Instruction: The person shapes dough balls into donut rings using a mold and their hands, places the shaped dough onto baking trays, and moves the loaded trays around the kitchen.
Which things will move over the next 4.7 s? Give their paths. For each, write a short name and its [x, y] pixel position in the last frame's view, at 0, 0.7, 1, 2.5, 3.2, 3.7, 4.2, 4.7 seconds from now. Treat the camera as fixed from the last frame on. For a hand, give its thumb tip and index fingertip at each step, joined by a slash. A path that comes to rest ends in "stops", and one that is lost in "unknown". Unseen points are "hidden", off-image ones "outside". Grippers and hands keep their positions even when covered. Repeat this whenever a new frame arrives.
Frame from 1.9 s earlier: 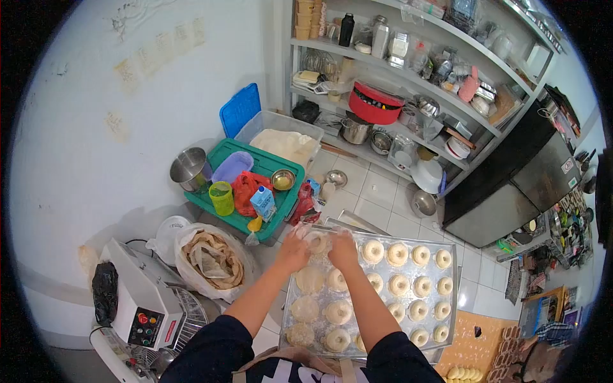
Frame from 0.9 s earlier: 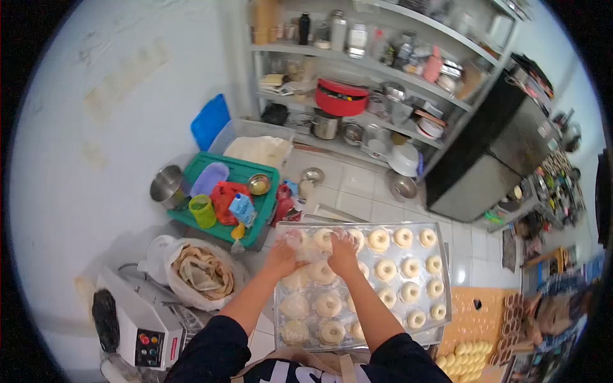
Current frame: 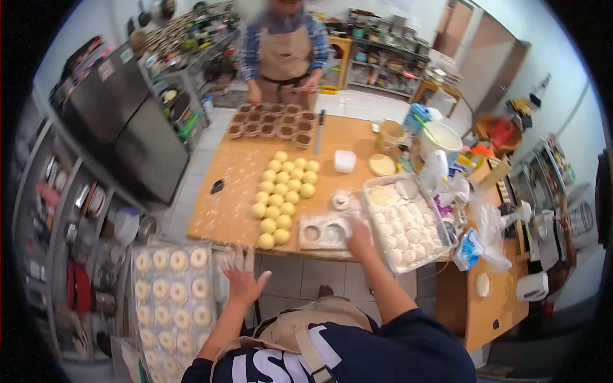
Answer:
floured dough piece: hidden [429, 225] [428, 222] [330, 233] stops
white three-hole donut mold: [326, 233] [343, 231] [338, 233] [332, 234] stops
small round dough press: [341, 200] [341, 200] [341, 200] [341, 205] [330, 231] [342, 220] [330, 231] [331, 233]
left hand: [268, 275]/[248, 247] [336, 245]/[335, 217] [328, 247]/[328, 218] [312, 245]/[315, 217] stops
right hand: [344, 231]/[347, 218] [433, 224]/[432, 218] [435, 227]/[432, 218] [346, 203]/[340, 197] [335, 230]/[331, 227] [348, 221]/[344, 216] [334, 228]/[332, 227] [336, 231]/[332, 227]

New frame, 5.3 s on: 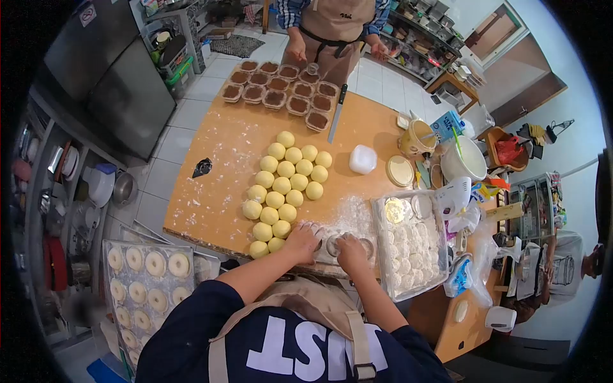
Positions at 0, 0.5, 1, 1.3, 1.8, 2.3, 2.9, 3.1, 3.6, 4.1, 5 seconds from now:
white three-hole donut mold: [335, 248] [335, 248] [335, 248] [335, 248] [335, 248] [335, 248] [335, 248] [335, 248] [335, 248] [335, 247] [312, 208]
small round dough press: [334, 245] [335, 245] [334, 245] [334, 244] [346, 240] [334, 245] [351, 228] [359, 210] stops
left hand: [313, 262]/[322, 229] [312, 262]/[321, 230] [313, 262]/[323, 230] [313, 261]/[323, 228] [313, 260]/[322, 230] [312, 261]/[322, 228] [313, 262]/[322, 230] [313, 261]/[322, 230] [312, 265]/[321, 231] [314, 264]/[324, 234] [295, 250]/[280, 204]
right hand: [345, 250]/[339, 245] [344, 249]/[338, 244] [344, 250]/[340, 245] [342, 250]/[337, 245] [354, 244]/[349, 239] [343, 250]/[339, 247] [361, 232]/[357, 227] [364, 228]/[360, 221] [345, 254]/[341, 244] [343, 251]/[342, 244] [346, 247]/[344, 238]

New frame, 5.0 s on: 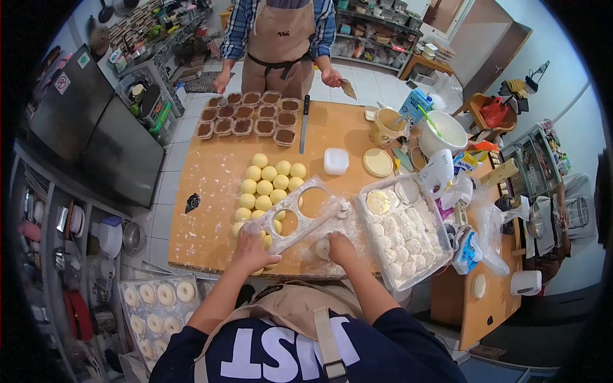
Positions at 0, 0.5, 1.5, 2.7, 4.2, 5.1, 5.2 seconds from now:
floured dough piece: [324, 249] [357, 254] [325, 217] [424, 225] outside outside outside
white three-hole donut mold: [291, 217] [311, 234] [320, 248] stops
left hand: [279, 258]/[257, 219] [296, 264]/[285, 226] [324, 228]/[320, 209] [432, 215]/[433, 211] outside outside outside
right hand: [334, 248]/[331, 240] [358, 260]/[361, 251] [327, 227]/[337, 211] [428, 224]/[449, 208] outside outside outside

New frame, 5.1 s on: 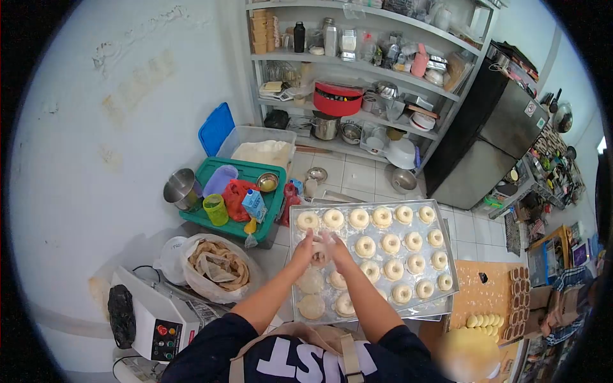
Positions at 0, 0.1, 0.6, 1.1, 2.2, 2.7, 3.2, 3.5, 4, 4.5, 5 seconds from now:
left hand: [306, 230]/[320, 241] [299, 228]/[319, 236] [309, 230]/[321, 241] [297, 231]/[307, 239] [301, 262]/[302, 252] [302, 259]/[296, 232] [318, 279]/[316, 250] [338, 269]/[333, 239] [452, 348]/[471, 325] [472, 372]/[493, 356] [465, 374]/[485, 358]
right hand: [321, 233]/[323, 234] [331, 227]/[333, 226] [326, 231]/[321, 234] [318, 237]/[319, 238] [320, 262]/[311, 250] [330, 256]/[329, 236] [382, 293]/[397, 273] [447, 348]/[458, 341] outside outside outside

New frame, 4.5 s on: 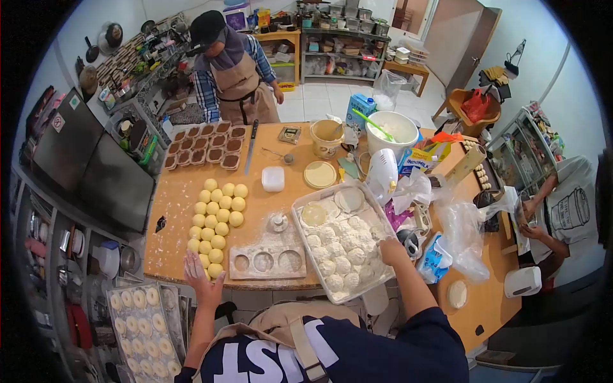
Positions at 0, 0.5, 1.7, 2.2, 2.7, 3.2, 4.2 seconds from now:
floured dough piece: [380, 249] [383, 252] [246, 259] stops
small round dough press: [278, 222] [278, 222] [267, 238] [260, 260] [264, 252] [258, 260] [264, 257]
left hand: [223, 274]/[194, 255] [230, 278]/[205, 257] [240, 273]/[245, 248] [237, 264]/[244, 248] [238, 266]/[244, 248] [241, 277]/[245, 249] [241, 272]/[245, 251]
right hand: [386, 252]/[384, 247] [390, 254]/[387, 246] [265, 240]/[263, 233] [260, 262]/[258, 258] [262, 255]/[263, 251] [261, 261]/[258, 258] [267, 260]/[264, 256]

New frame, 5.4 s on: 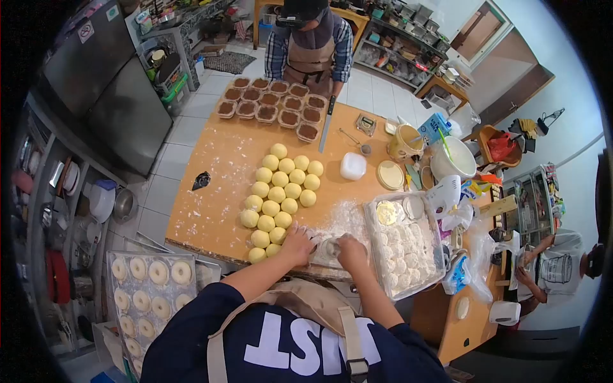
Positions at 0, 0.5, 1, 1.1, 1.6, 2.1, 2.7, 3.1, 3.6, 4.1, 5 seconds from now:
floured dough piece: [329, 250] [329, 250] [329, 250] [329, 250] [329, 250] [329, 250] [329, 250] [329, 250] [329, 250] [340, 253] [369, 242]
white three-hole donut mold: [330, 251] [330, 251] [330, 251] [330, 251] [330, 251] [330, 251] [330, 251] [332, 250] [310, 204] [304, 228] [351, 255]
small round dough press: [334, 247] [328, 249] [347, 240] [339, 247] [328, 247] [348, 207] stops
left hand: [309, 256]/[319, 235] [308, 256]/[319, 237] [309, 258]/[320, 236] [308, 260]/[319, 234] [308, 262]/[321, 236] [310, 263]/[321, 234] [308, 265]/[321, 235] [308, 264]/[311, 246] [289, 244]/[278, 209] [287, 262]/[277, 226] [370, 251]/[366, 230]
right hand: [341, 249]/[339, 245] [336, 253]/[332, 249] [352, 242]/[350, 236] [345, 249]/[341, 243] [335, 252]/[333, 250] [346, 245]/[343, 237] [338, 257]/[335, 249] [349, 249]/[346, 238] [356, 250]/[353, 238] [344, 255]/[345, 247] [366, 247]/[371, 237]

